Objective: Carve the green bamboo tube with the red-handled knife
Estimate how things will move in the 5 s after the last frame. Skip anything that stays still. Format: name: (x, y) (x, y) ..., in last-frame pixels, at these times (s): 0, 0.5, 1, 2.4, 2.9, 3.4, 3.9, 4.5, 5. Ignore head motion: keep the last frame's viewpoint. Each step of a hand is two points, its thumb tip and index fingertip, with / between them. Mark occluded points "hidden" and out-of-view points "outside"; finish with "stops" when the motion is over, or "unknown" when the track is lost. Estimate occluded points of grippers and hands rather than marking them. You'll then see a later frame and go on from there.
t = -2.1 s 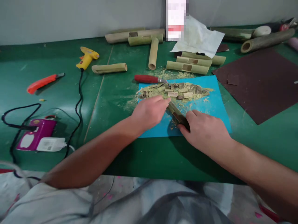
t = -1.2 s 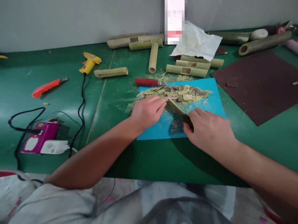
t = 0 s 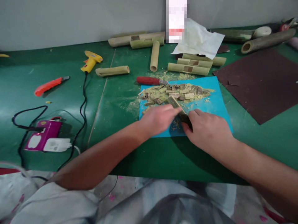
green bamboo tube with a notch: (181, 114) (181, 114) (181, 114) (183, 115) (181, 115) (186, 112) (182, 107) stops
small piece of brown sandpaper: hidden hidden hidden hidden hidden (173, 98) (182, 109) (185, 112) (184, 113)
left hand: (173, 110)/(177, 107) (175, 111)/(179, 107) (173, 109)/(176, 104) (174, 111)/(179, 106) (169, 105)/(174, 100) (169, 99)/(173, 97) (181, 110)/(177, 110) (182, 114)/(183, 117) (181, 115)/(179, 115)
right hand: (187, 121)/(192, 123) (186, 121)/(191, 123) (187, 122)/(191, 123) (186, 122)/(191, 123) (187, 123)/(191, 124) (184, 114)/(189, 112) (187, 110)/(185, 106) (186, 114)/(180, 111) (187, 114)/(183, 119)

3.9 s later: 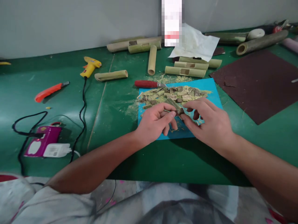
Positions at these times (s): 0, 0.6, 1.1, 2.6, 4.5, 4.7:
small piece of brown sandpaper: (179, 112) (182, 115) (181, 116) (168, 100) hidden hidden
left hand: (178, 113)/(175, 113) (179, 117)/(180, 120) (178, 118)/(176, 118) (165, 101)/(170, 95) (175, 112)/(177, 109) unknown
right hand: (184, 113)/(182, 108) (183, 117)/(177, 114) (184, 117)/(181, 121) (183, 120)/(188, 121) stops

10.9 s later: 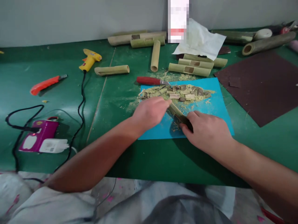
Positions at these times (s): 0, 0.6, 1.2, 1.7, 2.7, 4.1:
left hand: (172, 111)/(173, 108) (169, 105)/(171, 104) (173, 110)/(174, 107) stops

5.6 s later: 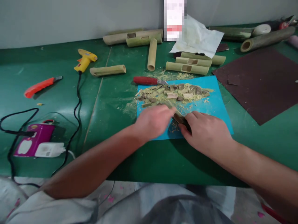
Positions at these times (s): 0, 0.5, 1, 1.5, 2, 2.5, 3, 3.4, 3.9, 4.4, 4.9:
green bamboo tube with a notch: (178, 117) (178, 117) (179, 117) (180, 118) (180, 118) (180, 117) (180, 115) (184, 114) (182, 122) stops
small piece of brown sandpaper: hidden hidden hidden hidden hidden hidden hidden (170, 101) (180, 111) (182, 113) (181, 116)
left hand: (172, 114)/(173, 112) (171, 111)/(173, 108) (171, 112)/(173, 109) (171, 112)/(173, 110) (172, 114)/(175, 111) (175, 115)/(178, 111) (175, 114)/(179, 111) (167, 99)/(171, 102) (178, 109)/(179, 115) (179, 114)/(180, 115) (185, 123)/(182, 115)
right hand: (184, 124)/(189, 126) (184, 123)/(189, 127) (183, 123)/(189, 126) (183, 124)/(189, 126) (183, 123)/(188, 126) (185, 124)/(189, 126) (184, 121)/(189, 124) (187, 117)/(191, 120) (183, 115)/(183, 114) (190, 114)/(184, 117) (190, 116)/(183, 120)

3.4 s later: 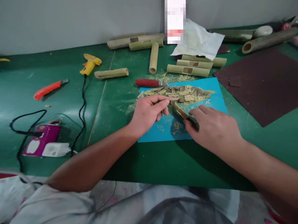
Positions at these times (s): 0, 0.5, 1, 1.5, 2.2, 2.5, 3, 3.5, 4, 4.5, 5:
green bamboo tube with a notch: (185, 116) (182, 123) (182, 123) (182, 123) (182, 123) (182, 123) (182, 123) (182, 123) (182, 123) (182, 123) (178, 118)
small piece of brown sandpaper: (171, 103) (181, 113) (183, 114) (182, 117) (179, 115) (179, 117) (181, 119) (182, 118) (181, 118) (180, 118) (162, 102)
left hand: (168, 101)/(172, 104) (179, 111)/(180, 116) (180, 116)/(181, 116) (186, 124)/(183, 116) (179, 120)/(179, 111) (179, 121)/(178, 115) (185, 125)/(179, 119) (186, 122)/(176, 125) (182, 120)/(179, 124) (183, 123)/(179, 122) (169, 104)/(167, 106)
right hand: (188, 118)/(192, 122) (184, 117)/(184, 115) (190, 116)/(185, 118) (191, 118)/(184, 121) (184, 121)/(182, 115) (184, 121)/(182, 115) (187, 119)/(180, 118) (186, 120)/(182, 121) (185, 120)/(183, 122) (187, 115)/(188, 122) (183, 118)/(183, 115)

